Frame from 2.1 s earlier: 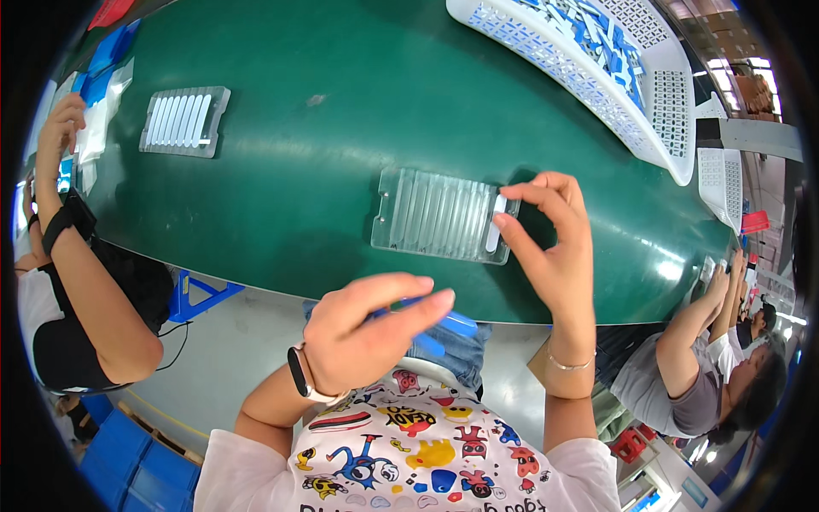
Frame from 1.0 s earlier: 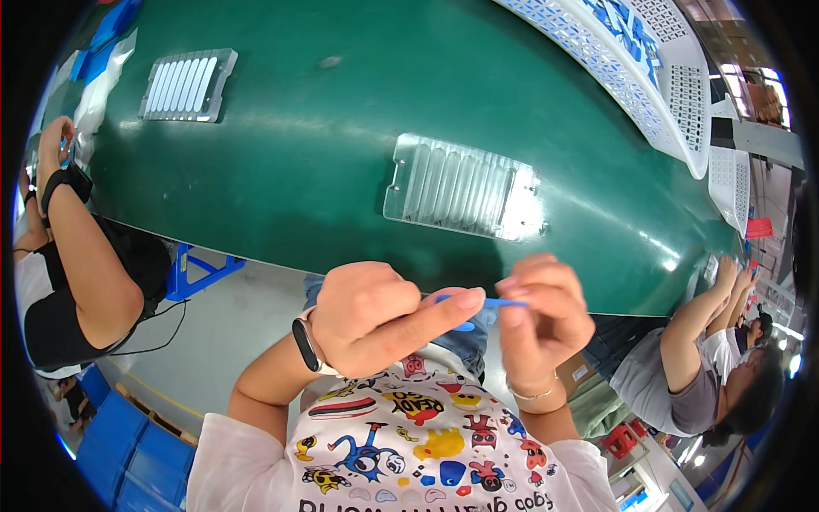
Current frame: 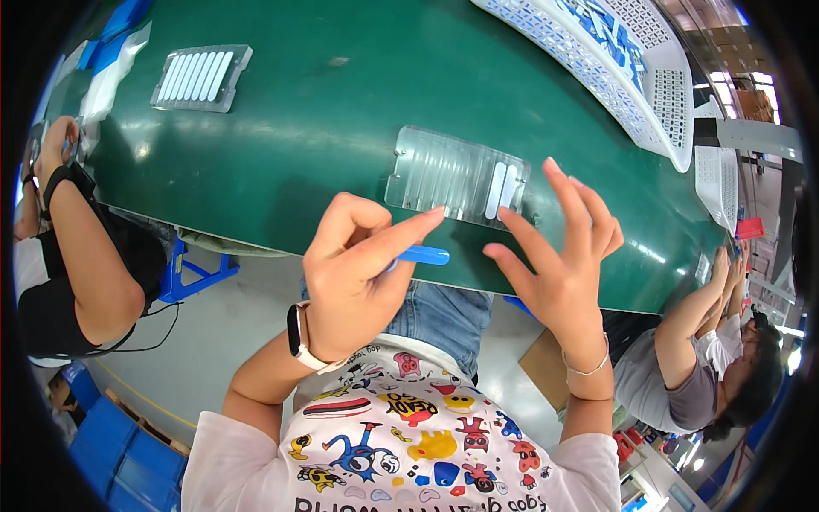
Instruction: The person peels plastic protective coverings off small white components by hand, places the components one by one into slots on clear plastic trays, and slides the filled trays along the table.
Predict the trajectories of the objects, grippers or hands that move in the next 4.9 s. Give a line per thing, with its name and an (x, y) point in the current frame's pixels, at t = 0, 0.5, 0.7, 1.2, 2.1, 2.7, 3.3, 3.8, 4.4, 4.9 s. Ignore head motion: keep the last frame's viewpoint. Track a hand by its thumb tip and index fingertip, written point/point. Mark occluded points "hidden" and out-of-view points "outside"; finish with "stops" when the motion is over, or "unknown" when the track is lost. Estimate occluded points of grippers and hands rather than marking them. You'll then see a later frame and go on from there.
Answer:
bunch of blue and white strips: (399, 259) (402, 256) (404, 247) (400, 256) (371, 261) (385, 252) (387, 253) (384, 258) (395, 274) (392, 264)
white strip with blue back: (422, 256) (459, 263) (476, 237) (485, 187) (478, 192) stops
white strip with blue back: hidden hidden hidden hidden hidden (403, 230) (472, 169) hidden hidden (461, 192)
white strip with blue back: hidden hidden hidden hidden hidden hidden hidden (417, 235) (448, 175) (447, 193)
left hand: (402, 246)/(435, 208) (452, 251)/(465, 246) (439, 216)/(466, 227) (427, 249)/(443, 197) (388, 245)/(417, 221) (404, 243)/(419, 235) (398, 251)/(421, 212) (406, 258)/(430, 236) (405, 270)/(441, 273) (409, 267)/(423, 268)
right hand: (502, 248)/(517, 213) (465, 281)/(479, 260) (482, 262)/(495, 251) (480, 232)/(489, 209) (499, 222)/(494, 216) (481, 169)/(490, 138) (486, 160)/(497, 137) (436, 239)/(430, 220) (467, 158)/(473, 144) (478, 181)/(483, 139)

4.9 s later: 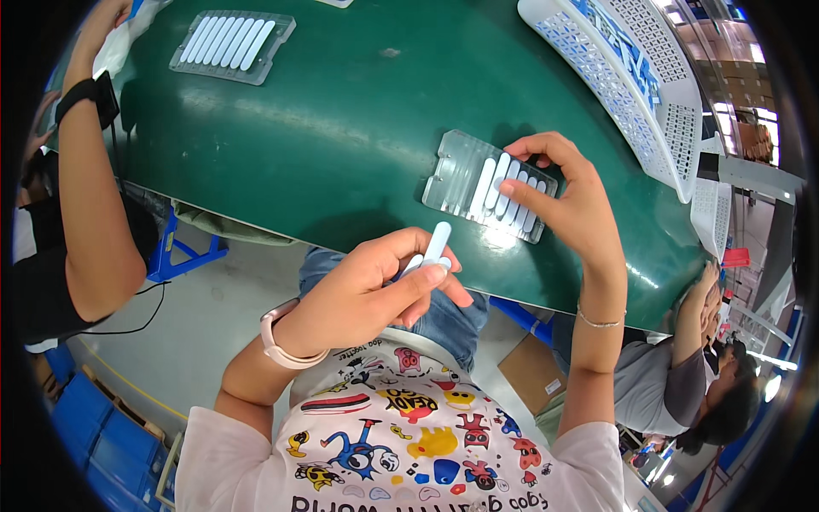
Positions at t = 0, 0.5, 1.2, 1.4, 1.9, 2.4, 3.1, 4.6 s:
clear plastic slotted tray: (490, 186) (490, 186) (490, 186) (490, 186) (490, 186) (490, 186) (490, 186) (312, 69)
bunch of blue and white strips: (424, 265) (414, 265) (392, 270) (385, 271) (394, 277) (398, 284) hidden (247, 257)
white strip with blue back: (436, 243) (465, 262) (479, 293) (467, 296) (477, 283) (472, 197) (467, 197) hidden
white strip with blue back: hidden hidden hidden hidden hidden (413, 274) (446, 300) hidden
left hand: (442, 270)/(453, 271) (452, 273)/(441, 266) (446, 282)/(452, 270) (431, 282)/(440, 264) (446, 294)/(453, 270) (414, 289)/(407, 205) (418, 288)/(432, 268) (199, 193)/(219, 206)
right hand: (506, 191)/(514, 151) (497, 225)/(506, 184) (492, 303)/(497, 314) (496, 304)/(493, 333) (492, 282)/(508, 267) (474, 202)/(479, 167) (486, 309)/(475, 326) (288, 79)/outside

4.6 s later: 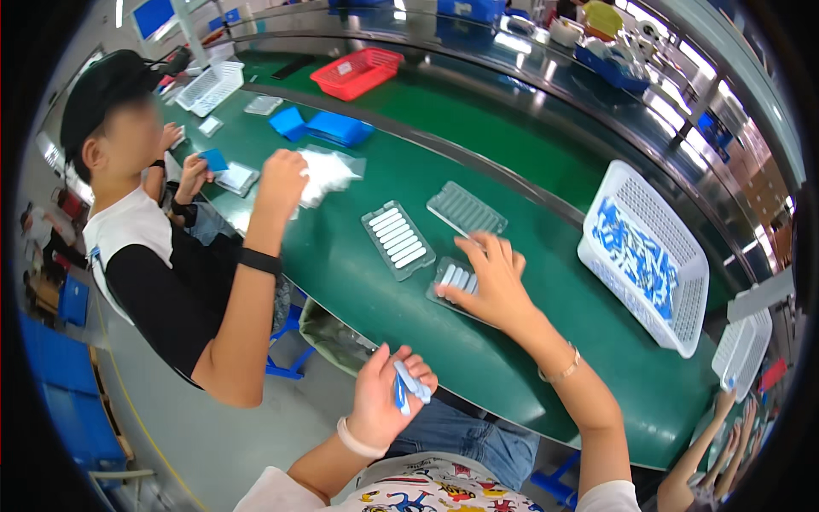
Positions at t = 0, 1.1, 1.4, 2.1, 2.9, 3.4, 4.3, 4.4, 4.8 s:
bunch of blue and white strips: (408, 385) (538, 387) (556, 398) (552, 392) (544, 409) (523, 397) (535, 414) stops
white strip with blue back: hidden hidden (555, 399) (566, 402) (596, 388) (579, 402) (585, 398) stops
left hand: (385, 339)/(401, 351) (522, 345)/(542, 360) (549, 374)/(559, 373) (566, 387)/(566, 388) (555, 406)/(553, 419) (538, 395)/(528, 401) (546, 421)/(554, 411) (545, 421)/(553, 403) (543, 424)/(554, 398)
right hand: (449, 289)/(466, 238) (534, 423)/(550, 403) (561, 407)/(569, 401) (577, 403)/(578, 395) (601, 387)/(594, 381) (582, 406)/(598, 381) (591, 385)/(588, 380) (591, 388)/(591, 381) (581, 392)/(598, 366)

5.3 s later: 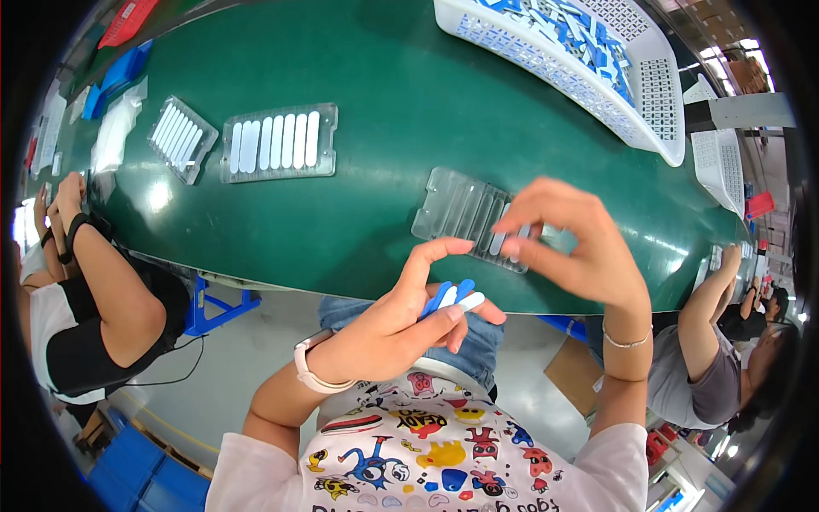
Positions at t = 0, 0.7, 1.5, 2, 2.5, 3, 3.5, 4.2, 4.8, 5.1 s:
bunch of blue and white strips: (449, 301) (448, 324) (429, 295) (427, 291) (391, 300) (399, 288) (366, 296) (392, 292) (403, 291) (409, 284)
white strip with blue back: hidden (458, 319) (508, 244) (508, 245) (508, 246) (508, 247) (508, 247) hidden hidden hidden
white strip with blue back: hidden hidden hidden (444, 292) (464, 311) (563, 242) (514, 209) (490, 226) stops
white strip with blue back: hidden hidden hidden hidden hidden hidden hidden (416, 283) (475, 288) (479, 296)
left hand: (458, 308)/(470, 247) (471, 329)/(491, 272) (443, 294)/(467, 238) (437, 300)/(450, 235) (424, 299)/(455, 291) (433, 276)/(444, 298) (374, 305)/(401, 265) (416, 293)/(434, 271) (427, 294)/(455, 270) (448, 281)/(468, 274)
right hand: (508, 251)/(512, 228) (489, 324)/(479, 323) (514, 231)/(516, 204) (478, 302)/(481, 274) (497, 332)/(489, 344) (585, 227)/(575, 207) (514, 222)/(521, 207) (526, 226)/(539, 186) (502, 296)/(504, 296) (499, 314)/(497, 318)

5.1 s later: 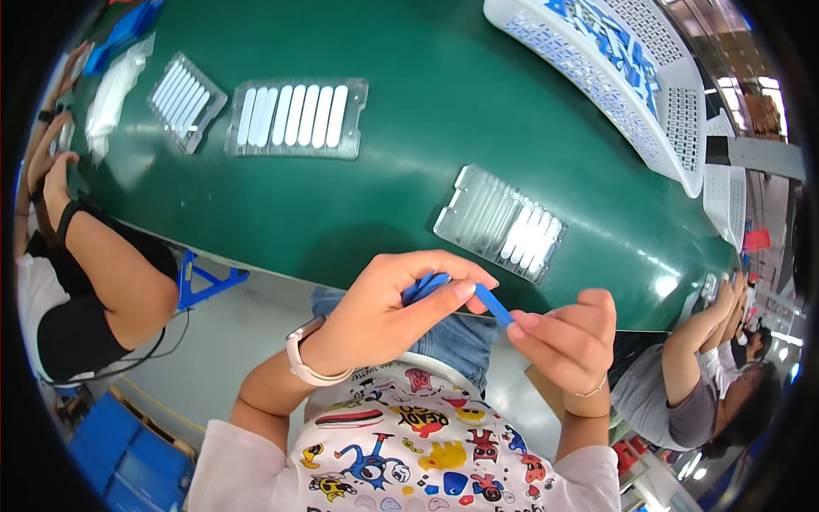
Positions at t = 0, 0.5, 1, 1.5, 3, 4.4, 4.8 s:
bunch of blue and white strips: (424, 288) (412, 288) (404, 294) (407, 306) (395, 292) (379, 288) (381, 278)
white strip with blue back: (495, 306) (663, 190) (523, 208) (492, 234) hidden hidden hidden
white strip with blue back: hidden hidden (434, 275) (454, 285) (461, 267) (487, 224) (487, 224)
white strip with blue back: hidden hidden hidden hidden hidden (508, 240) (500, 270)
left hand: (466, 288)/(486, 282) (417, 314)/(448, 254) (439, 299)/(456, 281) (450, 314)/(444, 328) (450, 289)/(429, 307) (398, 280)/(429, 273) (409, 279)/(437, 278)
right hand: (510, 324)/(510, 330) (680, 190)/(678, 186) (522, 214)/(531, 192) (488, 301)/(472, 282) (505, 273)/(490, 250) (507, 258)/(521, 278) (501, 294)/(513, 303)

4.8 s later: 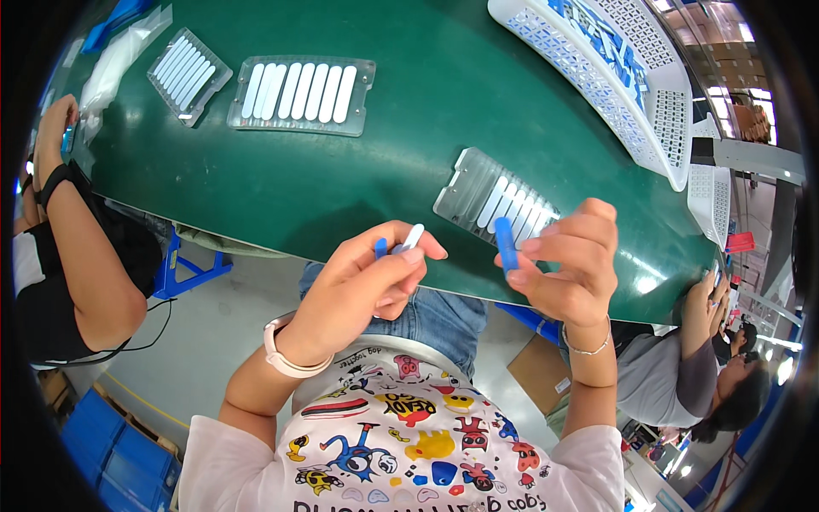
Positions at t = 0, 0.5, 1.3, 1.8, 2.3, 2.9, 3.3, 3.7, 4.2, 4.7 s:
clear plastic slotted tray: (302, 93) (302, 93) (302, 93) (302, 93) (302, 93) (302, 93) (302, 93) (302, 93) (302, 93) (255, 83)
clear plastic slotted tray: (495, 204) (495, 204) (495, 204) (495, 204) (495, 204) (495, 204) (496, 202) (503, 205) (469, 129) (390, 96)
clear plastic slotted tray: (189, 76) (189, 76) (189, 76) (189, 76) (189, 76) (189, 76) (189, 76) (189, 76) (189, 76) (171, 63)
bunch of blue and white strips: (388, 251) (392, 251) (407, 259) (416, 269) (385, 280) hidden hidden hidden hidden hidden
white strip with blue back: (505, 244) (481, 271) (496, 175) (480, 196) (480, 196) hidden hidden hidden hidden hidden
white strip with blue back: (409, 241) (403, 242) (431, 243) (443, 266) (468, 279) (478, 177) (469, 193) (472, 182) (430, 117) (345, 88)
left hand: (416, 252)/(441, 254) (451, 245)/(452, 252) (438, 256)/(459, 229) (441, 264)/(452, 251) (440, 287)/(453, 258) (446, 240)/(457, 208) (443, 252)/(455, 210) (449, 238)/(462, 196) (261, 139)/(242, 94) (200, 114)/(196, 81)
right hand: (503, 271)/(517, 276) (490, 267)/(495, 252) (493, 179)/(504, 154) (476, 279)/(475, 269) (500, 291)/(497, 301) (488, 165)/(499, 138) (483, 228)/(504, 172) (496, 252)/(522, 184) (475, 179)/(479, 104) (397, 144)/(390, 68)

